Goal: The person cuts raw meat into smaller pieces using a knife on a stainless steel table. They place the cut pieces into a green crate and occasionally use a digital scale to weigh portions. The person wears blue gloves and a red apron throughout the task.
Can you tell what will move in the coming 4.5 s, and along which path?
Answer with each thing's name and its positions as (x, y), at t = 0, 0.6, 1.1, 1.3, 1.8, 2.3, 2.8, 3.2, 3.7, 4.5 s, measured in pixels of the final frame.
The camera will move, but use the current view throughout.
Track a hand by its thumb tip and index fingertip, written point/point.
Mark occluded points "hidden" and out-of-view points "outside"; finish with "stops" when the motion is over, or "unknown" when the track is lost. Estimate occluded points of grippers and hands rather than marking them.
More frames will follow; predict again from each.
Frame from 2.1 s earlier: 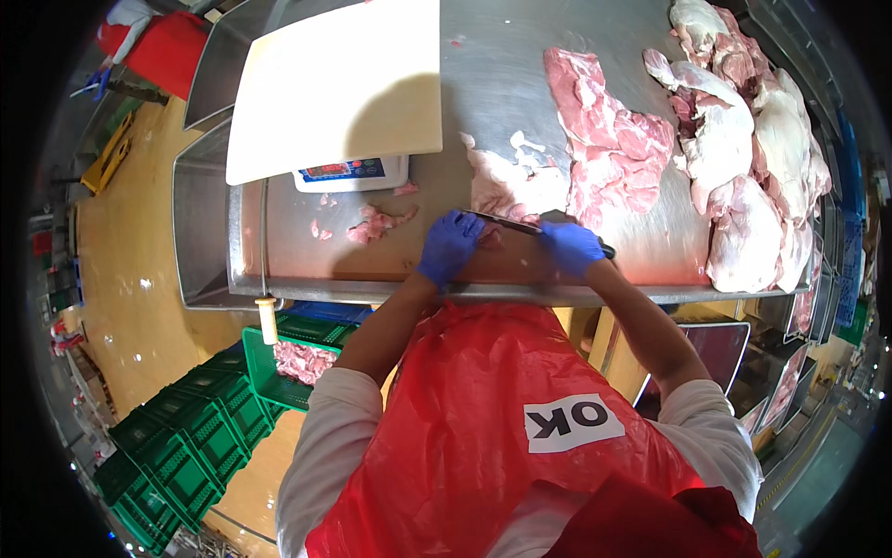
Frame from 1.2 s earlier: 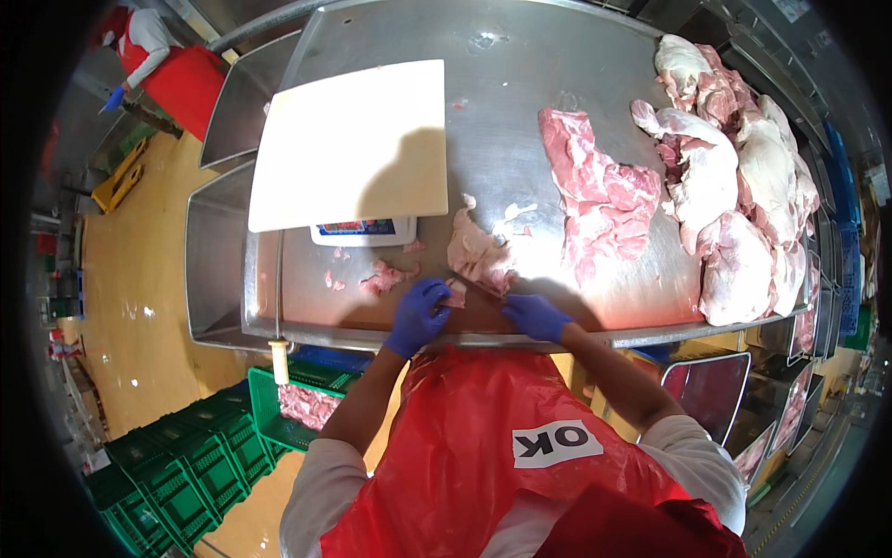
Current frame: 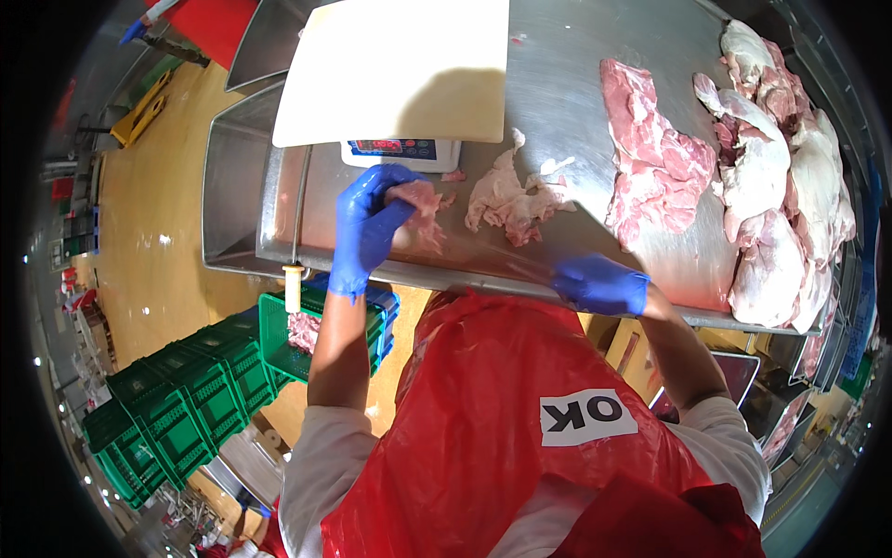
black-handled butcher knife: (555, 282) (604, 233) (612, 216) (634, 246) (576, 245) (568, 227) (552, 220) (522, 188) (572, 255) (566, 234)
pale fatty meat trimming: (513, 199) (513, 199) (513, 199) (549, 181) (570, 177) (570, 178) (566, 175) (559, 179) stops
small pink meat strip: (420, 206) (254, 353) hidden hidden hidden hidden hidden hidden hidden hidden
bunch of pink meat scraps: (418, 205) (418, 205) (418, 205) (418, 205) (418, 205) (418, 205) (418, 205) (418, 205) (449, 208) hidden
left hand: (402, 203)/(413, 180) (235, 350)/(231, 337) (504, 237)/(502, 205) (542, 213)/(564, 184) (520, 202)/(521, 193) (519, 190)/(524, 179) (511, 204)/(514, 193) (514, 205)/(514, 190) (446, 208)/(438, 192) (485, 188)/(470, 176)
right hand: (552, 278)/(564, 286) (608, 247)/(610, 256) (615, 230)/(613, 244) (635, 259)/(631, 274) (591, 265)/(592, 269) (583, 249)/(585, 251) (560, 244)/(564, 245) (531, 215)/(531, 213) (578, 273)/(579, 270) (572, 250)/(572, 258)

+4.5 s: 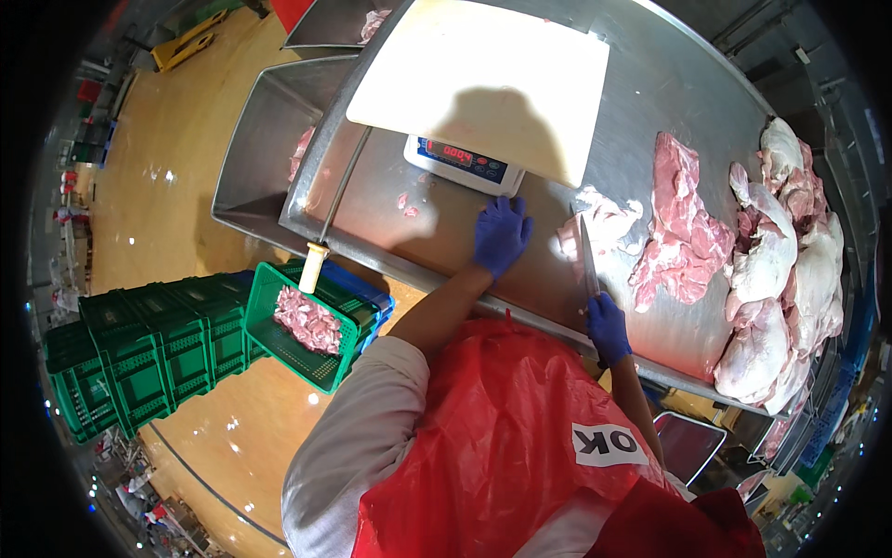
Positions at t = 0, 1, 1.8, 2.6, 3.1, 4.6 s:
black-handled butcher knife: (591, 282) (618, 261) (643, 300) (625, 278) (633, 286) (637, 264)
left hand: (529, 221)/(518, 206) (258, 309)/(246, 303) (514, 94)/(515, 75) (503, 133)/(506, 134) (497, 144)/(509, 122) (295, 295)/(293, 290)
right hand: (593, 298)/(591, 305) (615, 278)/(613, 285) (636, 311)/(629, 319) (623, 300)/(620, 302) (627, 298)/(621, 307) (630, 277)/(627, 284)

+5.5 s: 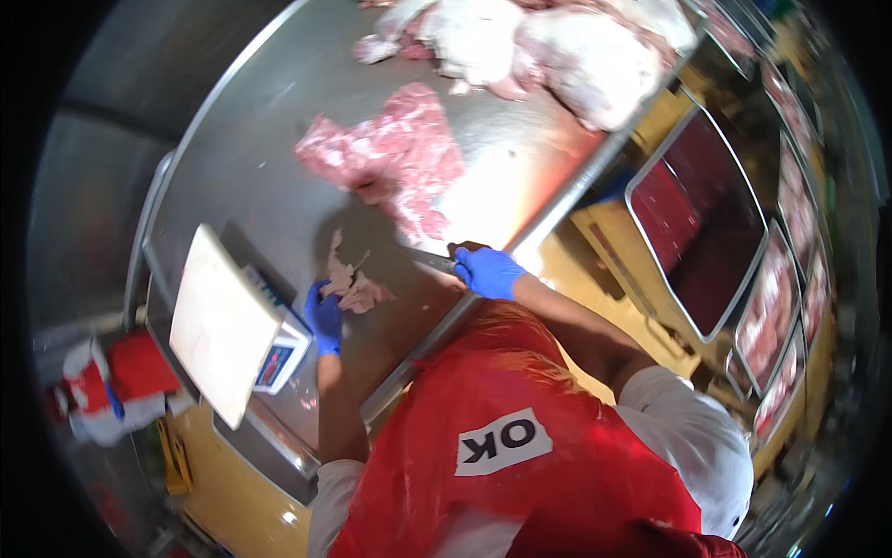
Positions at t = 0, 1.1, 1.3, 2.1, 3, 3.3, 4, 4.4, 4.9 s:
black-handled butcher knife: (449, 265) hidden hidden (428, 247) stops
green plastic crate: hidden outside outside outside (546, 454) (638, 350) (570, 217) (594, 161) (600, 136)
blue plastic crate: hidden hidden hidden (567, 149) (567, 149) (567, 149) (567, 149) (567, 149) (549, 173)
left hand: (332, 296)/(330, 283) outside outside outside (432, 521)/(437, 527) (560, 375)/(547, 371) (487, 267)/(487, 258) (507, 195)/(504, 186) (576, 169)/(559, 154)
right hand: (458, 264)/(461, 256) (391, 285)/(391, 265) (436, 292)/(438, 271) (476, 342)/(472, 326) (606, 350)/(603, 323) (637, 350)/(623, 324) (560, 247)/(554, 237) (639, 265)/(655, 247) (629, 277)/(639, 258)

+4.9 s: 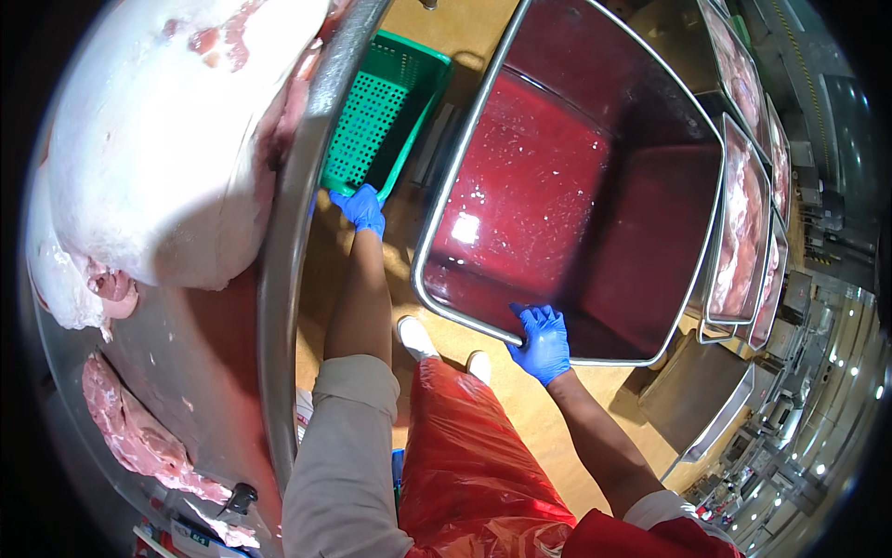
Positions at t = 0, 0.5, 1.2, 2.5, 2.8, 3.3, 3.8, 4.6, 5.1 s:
black-handled butcher knife: (236, 501) (236, 501) (236, 501) (236, 501) (257, 480) (277, 554) outside outside (245, 519)
pale fatty meat trimming: (227, 530) (227, 530) hidden (218, 485) (229, 494) (237, 518) (231, 521) (247, 544) (249, 540)
green plastic crate: (379, 114) (352, 172) (369, 364) (328, 545) stops
blue plastic crate: (355, 189) (351, 232) hidden hidden hidden hidden hidden hidden hidden
left hand: (368, 187)/(337, 176) (298, 256)/(292, 250) (405, 416)/(397, 424) (244, 507)/(229, 499) (265, 535)/(263, 533) outside outside outside outside
right hand: (507, 341)/(512, 306) (511, 336)/(517, 307) (508, 304)/(519, 293) (248, 495)/(221, 488) (276, 478)/(256, 465) outside outside outside (249, 510)/(257, 510)

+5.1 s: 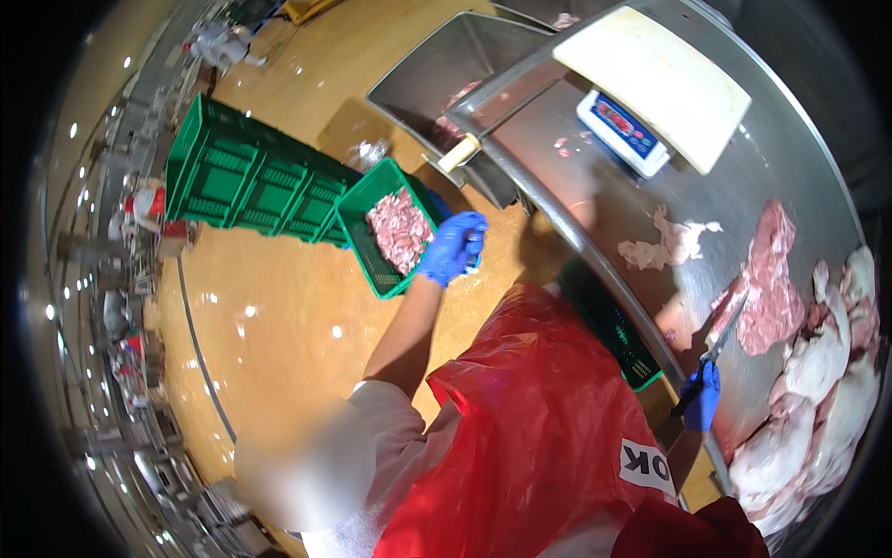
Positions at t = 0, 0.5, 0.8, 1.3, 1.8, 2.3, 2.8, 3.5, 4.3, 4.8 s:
black-handled butcher knife: (712, 354) (713, 300) (712, 376) (649, 459) (647, 475) (648, 477) (697, 422) (711, 377) (754, 331) (742, 339)
pale fatty meat trimming: (668, 243) (668, 243) (678, 239) (652, 398) hidden hidden hidden hidden hidden hidden
large pink meat slab: (765, 283) (765, 283) (765, 283) (765, 283) (765, 283) (768, 281) (713, 269) (728, 264) stops
left hand: (465, 212)/(476, 216) (605, 241)/(618, 210) (662, 261)/(681, 235) (644, 401)/(643, 401) (636, 380)/(641, 389) (731, 339)/(754, 331) (661, 254)/(686, 244) (689, 266)/(707, 247) (700, 279)/(716, 238) (693, 273)/(708, 231)
right hand: (710, 361)/(704, 362) (704, 314)/(699, 315) (696, 388)/(693, 386) (637, 459)/(634, 455) (634, 472)/(632, 468) (631, 476)/(628, 473) (679, 423)/(676, 424) (692, 380)/(692, 388) (749, 332)/(740, 339) (738, 337)/(728, 340)

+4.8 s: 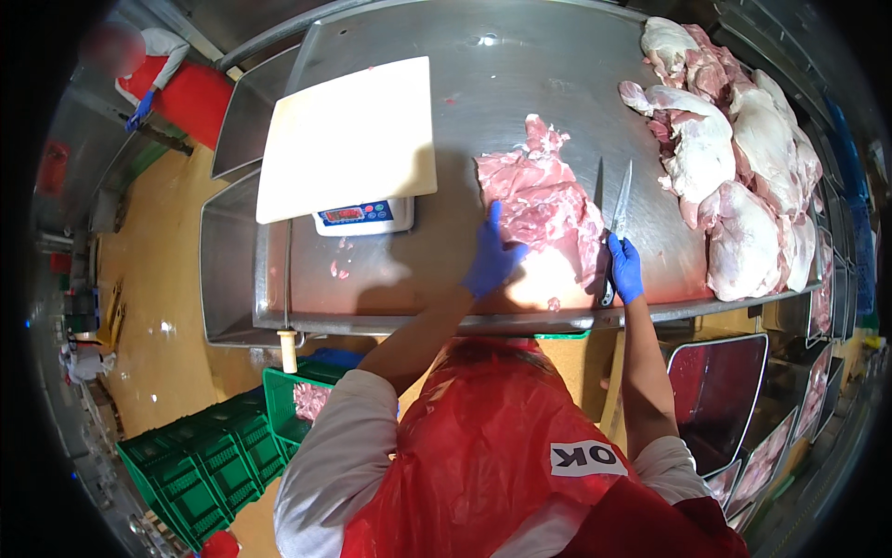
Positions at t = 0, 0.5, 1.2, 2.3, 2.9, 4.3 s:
black-handled butcher knife: (617, 232) (614, 239) (598, 257) (543, 223) (528, 222) (638, 212)
large pink meat slab: (541, 199) (543, 196) (542, 197) (564, 185) stops
pink meat chunk: hidden hidden hidden hidden (518, 234) (202, 113)
left hand: (521, 247)/(499, 205) (535, 233)/(495, 197) (520, 230)/(493, 196) (518, 256)/(502, 215) (517, 245)/(504, 218) (192, 150)/(196, 146)
right hand: (612, 237)/(608, 244) (609, 244)/(607, 259) (592, 260)/(591, 274) (551, 246)/(558, 238) (545, 246)/(547, 237) (632, 219)/(630, 225)

